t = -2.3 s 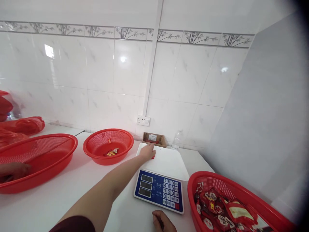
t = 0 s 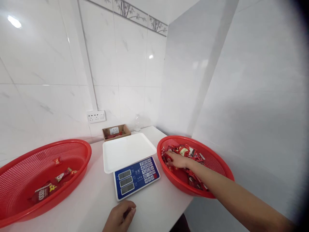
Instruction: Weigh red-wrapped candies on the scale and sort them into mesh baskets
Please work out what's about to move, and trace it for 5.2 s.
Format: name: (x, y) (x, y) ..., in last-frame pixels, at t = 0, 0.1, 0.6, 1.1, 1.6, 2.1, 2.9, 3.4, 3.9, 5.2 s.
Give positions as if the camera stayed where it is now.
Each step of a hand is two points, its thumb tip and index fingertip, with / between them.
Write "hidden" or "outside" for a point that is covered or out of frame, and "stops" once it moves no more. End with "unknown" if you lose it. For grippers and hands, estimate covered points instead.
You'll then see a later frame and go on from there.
red and dark candy packets: hidden hidden (178, 163) (180, 162) (179, 153) (133, 150) (126, 153) stops
left hand: (135, 209)/(136, 211) (135, 209)/(136, 210) (134, 207)/(136, 209) (134, 207)/(136, 210) (133, 206)/(136, 210) (129, 207)/(132, 210) (127, 207)/(131, 210) (132, 204)/(134, 208) stops
right hand: (169, 165)/(163, 153) (167, 168)/(161, 155) (182, 166)/(175, 166) (181, 160)/(177, 160) (180, 156)/(172, 149) (133, 153)/(127, 145) (142, 149)/(139, 142) (192, 167)/(190, 156) (188, 153)/(188, 152) (190, 162)/(190, 163)

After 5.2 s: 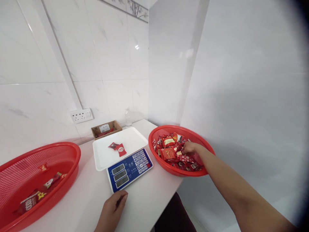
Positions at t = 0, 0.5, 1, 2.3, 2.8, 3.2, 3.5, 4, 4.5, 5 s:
red candy packets with yellow label: hidden hidden hidden (120, 152) (113, 153) stops

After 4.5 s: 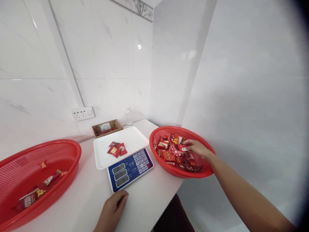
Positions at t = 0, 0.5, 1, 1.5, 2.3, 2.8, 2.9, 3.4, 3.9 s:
large red snack packet: hidden hidden (176, 140) (175, 141) (174, 127) (125, 141) (124, 146) stops
red candy packet with white label: hidden hidden hidden hidden hidden (138, 143) (138, 153) (136, 208) (134, 197)
left hand: (127, 196)/(129, 197) (128, 196)/(129, 197) (127, 196)/(130, 199) (126, 196)/(129, 200) (126, 197)/(130, 199) (124, 198)/(128, 199) (124, 198)/(128, 198) (141, 225)/(138, 201) (130, 204)/(134, 198)
right hand: (186, 148)/(184, 145) (185, 138)/(185, 140) unknown

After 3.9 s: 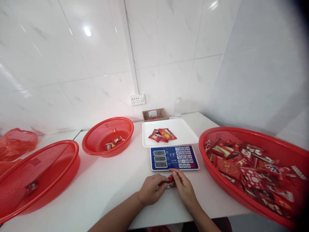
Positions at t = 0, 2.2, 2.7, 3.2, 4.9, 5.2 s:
red mesh basket: (108, 136) (88, 212) (42, 217) (28, 191) stops
red mesh basket: (36, 177) (29, 174) (109, 139) (112, 142) stops
large red snack packet: (167, 134) (167, 134) (167, 134) (167, 134) (135, 120) (125, 138)
red candy packet with white label: (170, 182) (157, 189) (157, 188) stops
left hand: (166, 185)/(169, 182) (77, 171)/(75, 167) (81, 158)/(90, 151) (117, 150)/(119, 144) (134, 123)/(132, 120) (123, 123)/(121, 121)
right hand: (173, 171)/(169, 170) (158, 194)/(163, 198) stops

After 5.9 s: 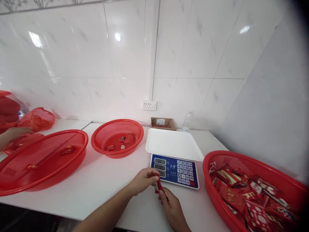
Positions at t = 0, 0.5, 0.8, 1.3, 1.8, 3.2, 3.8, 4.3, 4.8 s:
red candy packet with white label: (158, 185) (156, 188) (157, 190) (159, 174) (164, 142) stops
left hand: (160, 177)/(159, 176) (158, 186)/(155, 186) (159, 185)/(155, 187) (150, 166)/(154, 177) (153, 170)/(154, 181) (163, 192)/(162, 192) stops
right hand: (160, 190)/(155, 192) (159, 189)/(158, 199) (158, 189)/(158, 201) (160, 171)/(159, 182) (160, 187)/(160, 196) (261, 211)/(263, 189) (255, 197)/(257, 196) (255, 200)/(256, 198) (262, 194)/(252, 191)

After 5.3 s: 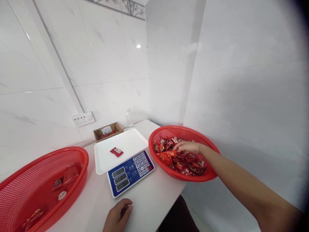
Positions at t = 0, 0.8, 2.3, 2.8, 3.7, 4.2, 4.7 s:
pink candy packet: hidden hidden (170, 137) (130, 142) (121, 148) (123, 148) (124, 149)
square red candy packet: hidden hidden (177, 141) (138, 144) (118, 154) (108, 159) (109, 157)
left hand: (132, 205)/(132, 205) (131, 205)/(132, 205) (131, 206)/(132, 206) (129, 210)/(132, 208) stops
right hand: (178, 152)/(173, 152) (175, 153)/(176, 150) (175, 140)/(173, 136) (135, 144)/(132, 140) (120, 146)/(117, 146) (114, 157)/(106, 159) (132, 179)/(129, 178)

